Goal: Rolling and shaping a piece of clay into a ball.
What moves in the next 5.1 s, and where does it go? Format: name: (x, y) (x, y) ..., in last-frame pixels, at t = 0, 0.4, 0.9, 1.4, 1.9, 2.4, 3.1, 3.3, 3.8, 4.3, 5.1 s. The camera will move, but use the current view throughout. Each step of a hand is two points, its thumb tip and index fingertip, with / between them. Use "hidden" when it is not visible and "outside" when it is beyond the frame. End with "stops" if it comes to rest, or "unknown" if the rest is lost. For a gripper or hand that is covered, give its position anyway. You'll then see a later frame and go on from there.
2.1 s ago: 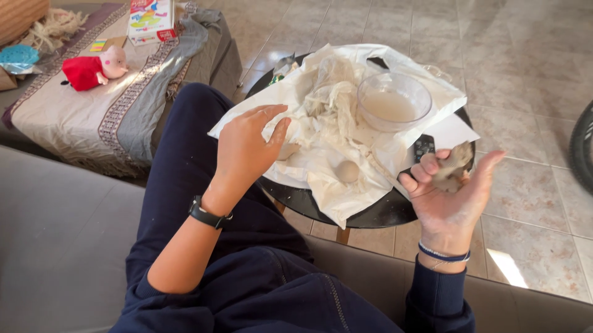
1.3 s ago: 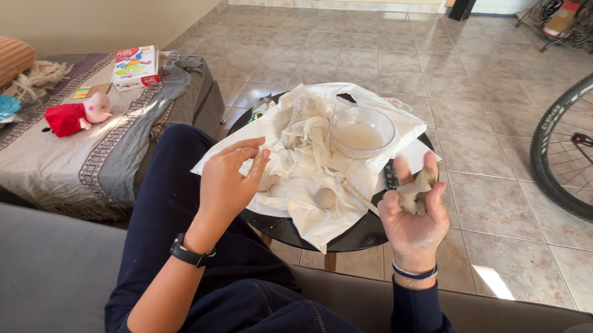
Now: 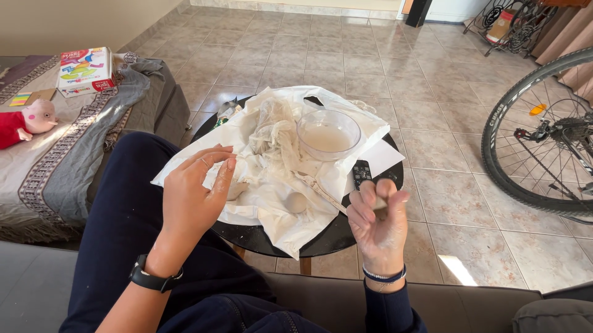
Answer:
gray-beige piece of clay: (380, 203) (383, 201) (386, 198) (380, 217) (366, 219) (344, 229) (314, 243) (305, 247) (365, 212) (332, 223) (278, 242)
left hand: (233, 161)/(231, 156) (235, 163)/(235, 160) (230, 161)/(237, 161) (233, 163)/(240, 165) (292, 221)/(304, 206) (297, 228)/(299, 215) (333, 256)/(353, 225) (333, 321)/(368, 286) (302, 277)/(320, 225) (299, 265)/(314, 224) (270, 196)/(292, 207)
right hand: (406, 194)/(383, 194) (397, 187)/(395, 220) (405, 179)/(379, 164) (414, 186)/(382, 207) (398, 183)/(375, 210) (364, 202)/(286, 188) (340, 218)/(295, 194) (327, 221)/(311, 219) (387, 188)/(373, 190) (402, 195)/(392, 235) (285, 285)/(285, 243)

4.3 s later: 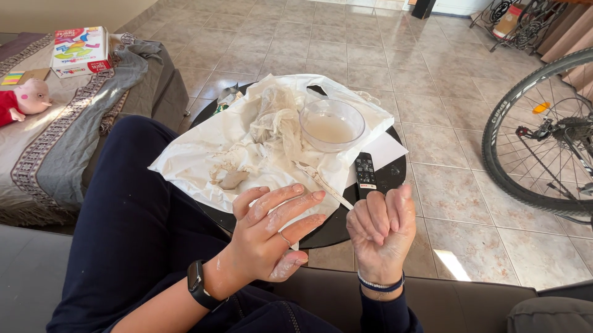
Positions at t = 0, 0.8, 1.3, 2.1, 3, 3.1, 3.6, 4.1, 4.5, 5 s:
gray-beige piece of clay: (337, 214) (282, 231) (291, 237) hidden (276, 219) (271, 228) hidden hidden hidden (273, 225)
left hand: (305, 254)/(320, 214) (274, 185)/(297, 197) (284, 191)/(324, 189) (280, 188)/(337, 197) (265, 177)/(285, 200) (257, 175)/(270, 216) (271, 189)/(331, 182) (278, 189)/(330, 184) (280, 195)/(323, 198) (278, 183)/(272, 214)
right hand: (410, 187)/(397, 227) (289, 274)/(289, 232) (286, 239)/(293, 202) (374, 227)/(356, 220) (333, 257)/(313, 246) (342, 257)/(321, 249) (292, 237)/(290, 212) (424, 230)/(377, 246) (295, 242)/(275, 206) (345, 267)/(311, 248)

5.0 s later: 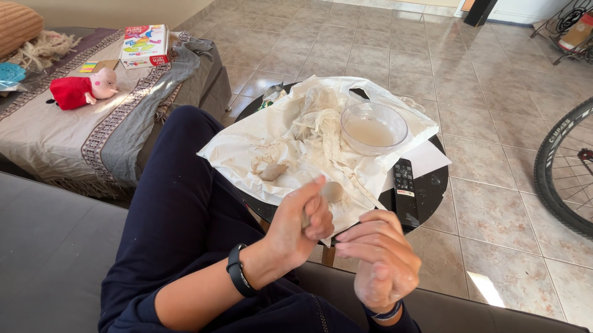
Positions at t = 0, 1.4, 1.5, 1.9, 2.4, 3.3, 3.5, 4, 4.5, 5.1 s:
gray-beige piece of clay: (306, 218) (360, 265) (363, 265) (339, 267) (342, 260) (370, 269) (363, 273) hidden hidden (349, 250)
left hand: (314, 178)/(305, 207) (358, 249)/(377, 190) (354, 252)/(379, 193) (333, 239)/(344, 177) (334, 214)/(361, 168) (355, 280)/(382, 201) (349, 282)/(381, 202) (363, 229)/(390, 206) (381, 258)/(414, 217) (365, 229)/(374, 195)
right hand: (377, 263)/(343, 243) (421, 272)/(401, 184) (417, 269)/(385, 189) (366, 290)/(383, 228) (376, 318)/(395, 245) (422, 302)/(397, 229) (393, 304)/(373, 245) (356, 260)/(364, 231) (384, 266)/(393, 218) (371, 305)/(399, 252)

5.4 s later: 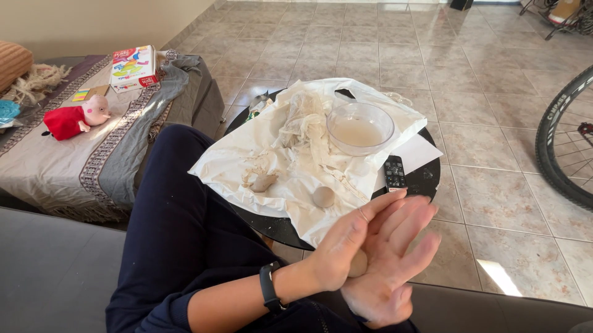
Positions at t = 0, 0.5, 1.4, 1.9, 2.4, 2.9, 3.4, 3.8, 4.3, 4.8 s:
gray-beige piece of clay: (357, 264) (360, 261) (338, 249) hidden hidden hidden (388, 205) (366, 206) (340, 206) (316, 206)
left hand: (358, 215)/(401, 197) (363, 238)/(393, 184) (302, 206)/(345, 157) (357, 235)/(390, 219) (344, 217)/(340, 242) (366, 250)/(383, 214) (332, 236)/(340, 185) (323, 216)/(353, 201) (302, 191)/(332, 186) (319, 193)/(325, 181)
right hand: (400, 300)/(434, 243) (379, 269)/(402, 217) (371, 273)/(398, 200) (401, 224)/(448, 192) (404, 281)/(422, 248) (369, 206)/(329, 182) (413, 183)/(392, 183) (424, 179)/(415, 222) (324, 236)/(305, 211) (393, 238)/(359, 233)

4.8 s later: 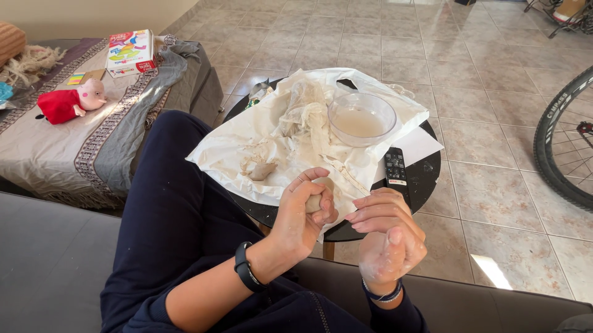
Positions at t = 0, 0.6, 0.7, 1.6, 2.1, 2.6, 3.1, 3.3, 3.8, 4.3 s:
gray-beige piece of clay: (316, 198) (346, 194) (345, 196) (352, 193) (351, 192) (359, 211) (377, 211) (385, 210) (326, 218) (326, 209)
left hand: (319, 185)/(326, 173) (338, 188)/(357, 167) (344, 193)/(358, 177) (357, 207)/(362, 164) (350, 194)/(366, 165) (357, 208)/(377, 179) (355, 212)/(363, 189) (324, 184)/(351, 172) (323, 179)/(344, 186) (313, 169)/(348, 156)
right hand: (395, 230)/(361, 225) (365, 203)/(365, 168) (374, 200)/(373, 166) (384, 179)/(356, 151) (379, 180)/(360, 143) (381, 181)/(358, 150) (426, 178)/(397, 209) (431, 191)/(383, 205) (366, 249)/(348, 212) (314, 226)/(309, 195)

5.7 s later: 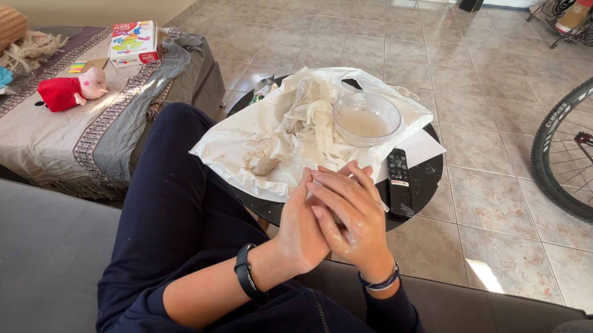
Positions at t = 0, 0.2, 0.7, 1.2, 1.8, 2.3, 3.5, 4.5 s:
gray-beige piece of clay: hidden hidden hidden (335, 227) (340, 237) (346, 247) (342, 250) hidden
left hand: (306, 169)/(354, 165) (306, 167)/(360, 166) (322, 182)/(371, 189) (320, 182)/(356, 177) (277, 162)/(322, 161) (344, 214)/(369, 181) (338, 211)/(364, 170) (379, 250)/(401, 203)
right hand: (315, 206)/(313, 184) (328, 204)/(331, 189) (414, 207)/(400, 238) (333, 235)/(327, 182) (314, 274)/(297, 213) (371, 247)/(394, 188) (364, 300)/(394, 246) (382, 275)/(395, 219)

